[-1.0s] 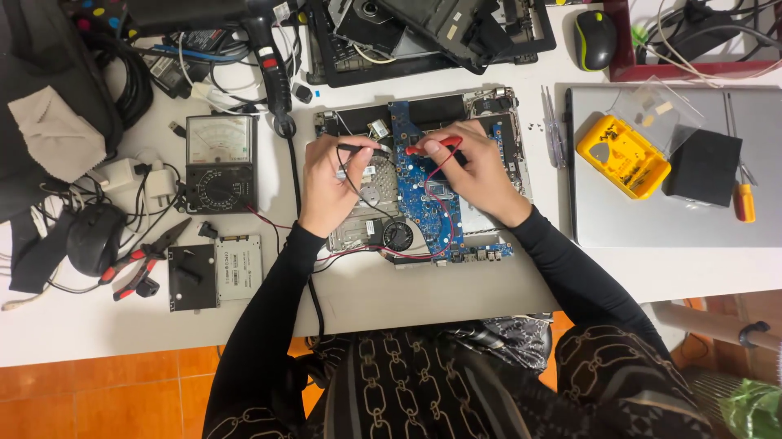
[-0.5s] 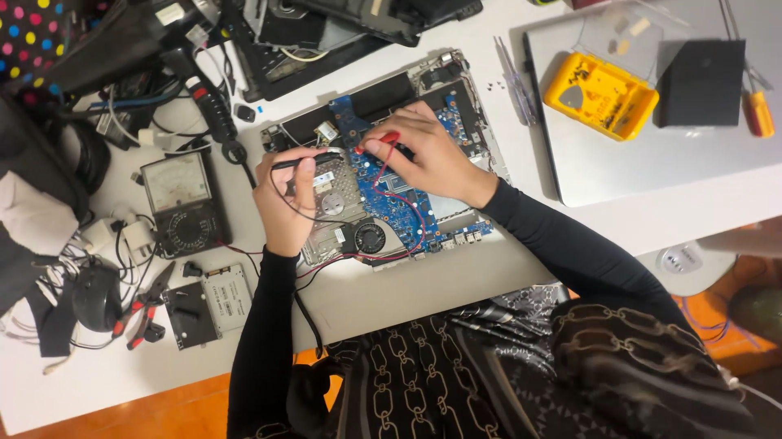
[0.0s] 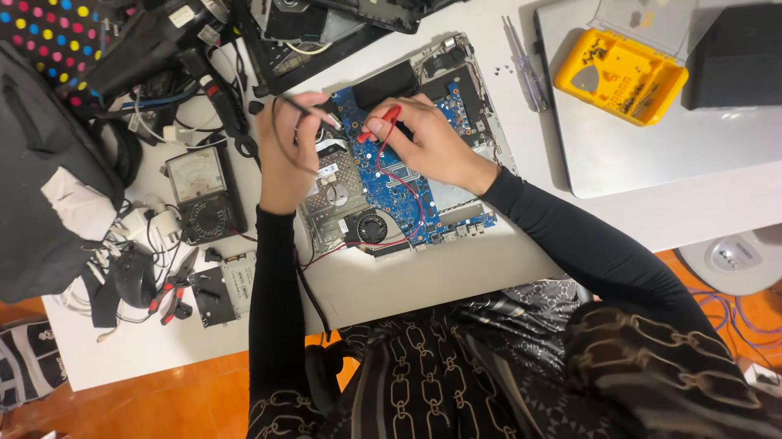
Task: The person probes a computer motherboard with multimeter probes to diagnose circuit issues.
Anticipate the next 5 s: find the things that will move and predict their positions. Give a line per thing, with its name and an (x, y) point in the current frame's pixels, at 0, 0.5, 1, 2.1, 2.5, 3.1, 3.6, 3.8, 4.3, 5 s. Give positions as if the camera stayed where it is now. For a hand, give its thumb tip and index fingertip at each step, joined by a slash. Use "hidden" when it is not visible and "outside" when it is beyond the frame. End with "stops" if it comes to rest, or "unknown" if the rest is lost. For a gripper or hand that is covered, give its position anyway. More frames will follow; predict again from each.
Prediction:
red multimeter probe: (380, 123) (383, 130) (384, 130) (381, 133) (383, 130) (382, 128) (341, 109) (333, 114) stops
black multimeter probe: (318, 113) (339, 110) (333, 113) (296, 146) (300, 144) stops
left hand: (311, 114)/(323, 108) (341, 115)/(349, 102) (339, 119)/(346, 110) (304, 148)/(304, 146) (310, 145)/(309, 143) stops
right hand: (371, 127)/(369, 130) (377, 131)/(374, 137) (377, 134)/(374, 139) (380, 133)/(377, 138) (379, 131)/(376, 136) (378, 130)/(377, 135) (330, 108)/(341, 115) (323, 118)/(332, 120) stops

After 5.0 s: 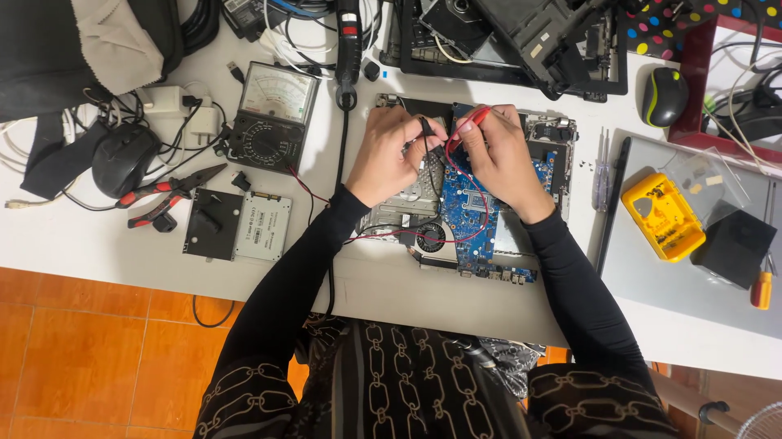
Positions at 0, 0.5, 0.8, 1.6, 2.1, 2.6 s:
red multimeter probe: (468, 124) (469, 122) (471, 120) (491, 137) (210, 161) (57, 100)
black multimeter probe: (428, 128) (438, 137) (446, 147) (433, 131) (234, 132) (120, 90)
left hand: (433, 136)/(438, 135) (439, 146)/(444, 139) (451, 160)/(451, 151) (438, 145)/(439, 100) (252, 136)/(242, 110) (114, 89)/(97, 79)
right hand: (462, 124)/(461, 131) (463, 120)/(461, 129) (463, 117)/(459, 129) (480, 148)/(466, 126) (332, 256)/(303, 208) (476, 279)/(489, 242)

